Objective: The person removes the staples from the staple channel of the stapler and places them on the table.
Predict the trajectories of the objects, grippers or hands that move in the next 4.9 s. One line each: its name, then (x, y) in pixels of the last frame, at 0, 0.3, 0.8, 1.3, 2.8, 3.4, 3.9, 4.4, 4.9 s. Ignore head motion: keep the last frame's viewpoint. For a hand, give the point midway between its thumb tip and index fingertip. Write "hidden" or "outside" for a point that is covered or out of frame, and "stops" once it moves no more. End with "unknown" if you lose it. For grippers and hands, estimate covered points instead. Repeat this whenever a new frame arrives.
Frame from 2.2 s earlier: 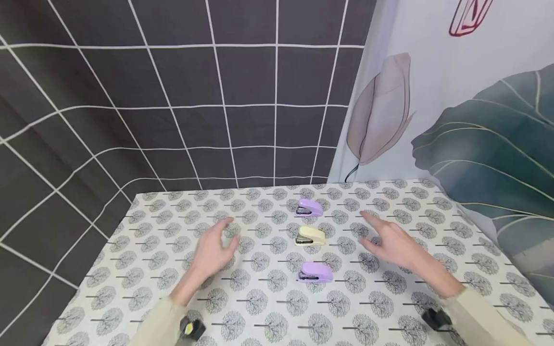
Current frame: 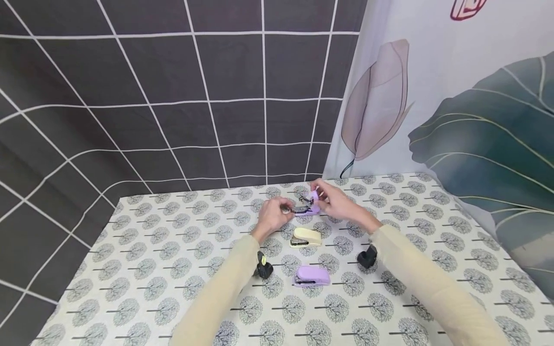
purple stapler: (310, 206) (313, 207) (317, 208) (315, 208) (327, 201) (329, 200) (329, 200) (329, 201) (305, 211)
silver staple strip: hidden hidden hidden hidden hidden hidden (297, 208) (300, 203) (310, 196)
right hand: (318, 199) (325, 199) (335, 203) unknown

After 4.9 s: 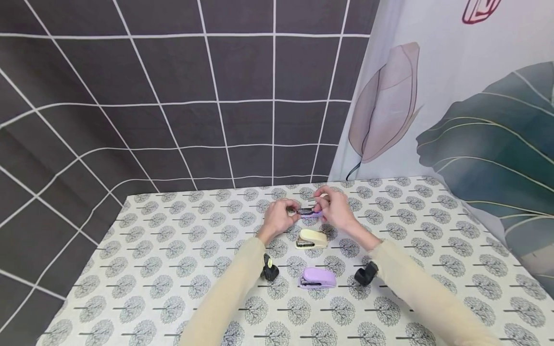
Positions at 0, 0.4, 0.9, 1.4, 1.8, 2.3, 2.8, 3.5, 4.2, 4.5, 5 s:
purple stapler: (312, 212) (319, 211) stops
silver staple strip: (317, 198) (332, 191) (350, 190) (355, 196) (354, 205) (352, 208) (350, 211) (348, 213) hidden hidden hidden
left hand: (304, 215) (304, 214) (304, 214) (304, 214) (304, 214) (305, 214) (304, 214) (304, 214) (297, 237) (304, 244) (305, 244)
right hand: (319, 199) (333, 193) (354, 190) (362, 197) (359, 206) (358, 210) (356, 212) (360, 215) (331, 234) (313, 237) (310, 237)

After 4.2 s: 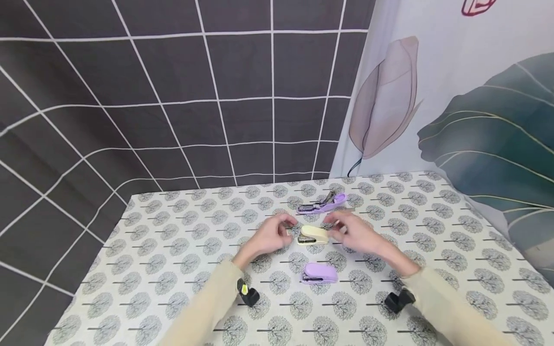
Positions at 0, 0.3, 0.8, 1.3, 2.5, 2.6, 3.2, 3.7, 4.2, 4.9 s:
cream yellow stapler: (313, 235) (309, 234) (308, 233) (312, 233) (320, 234) (321, 234) (326, 234) (327, 233) (310, 238) (343, 227)
right hand: (332, 230) (314, 233) (311, 233) (317, 229) (336, 227) (338, 228) (349, 232) (357, 217) (322, 237) (315, 240)

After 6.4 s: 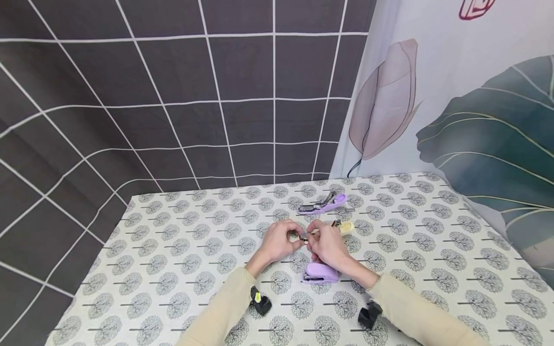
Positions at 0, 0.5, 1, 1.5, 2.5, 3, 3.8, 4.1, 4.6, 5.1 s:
cream yellow stapler: (343, 227) (343, 227) (311, 238) (322, 235) (327, 233) stops
silver staple strip: (307, 236) (311, 232) (319, 226) (342, 218) (368, 224) (365, 232) (362, 237) stops
right hand: (310, 237) (315, 235) (324, 230) (343, 221) (372, 224) (370, 234) (367, 239) (367, 240) (372, 240) (342, 258)

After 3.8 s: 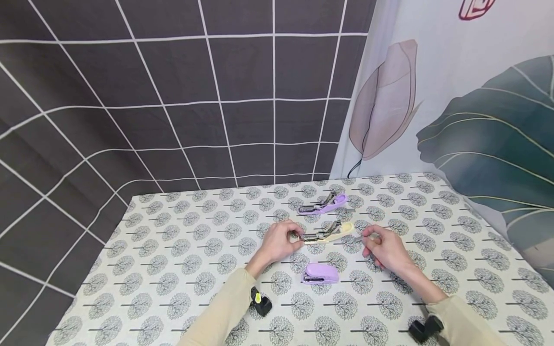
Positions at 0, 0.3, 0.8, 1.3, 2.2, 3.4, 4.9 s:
left hand: (308, 240) (308, 240) (307, 239) (299, 242) (313, 280) stops
right hand: (367, 239) (367, 240) (372, 240) (342, 258) (315, 273) (343, 270) (351, 263)

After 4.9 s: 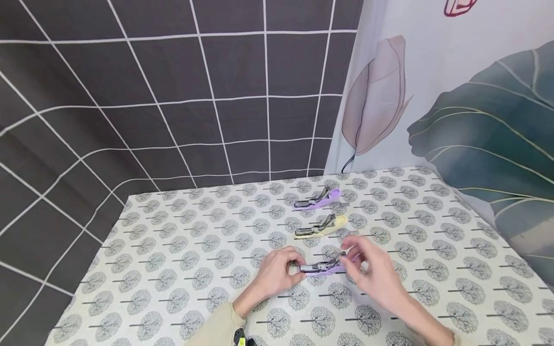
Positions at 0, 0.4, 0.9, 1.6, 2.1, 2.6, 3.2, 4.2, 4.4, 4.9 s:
purple stapler: (325, 266) (346, 259) (347, 258) (347, 259) (347, 259) (347, 259) (347, 259) (315, 269) (316, 269) (325, 266)
silver staple strip: hidden hidden hidden hidden (307, 267) (307, 266) (311, 264) (320, 256) (324, 255) (343, 252)
right hand: (344, 254) (320, 273) (315, 273) (314, 273) (313, 273) (312, 268) (315, 268) (326, 263) (330, 260) (347, 256)

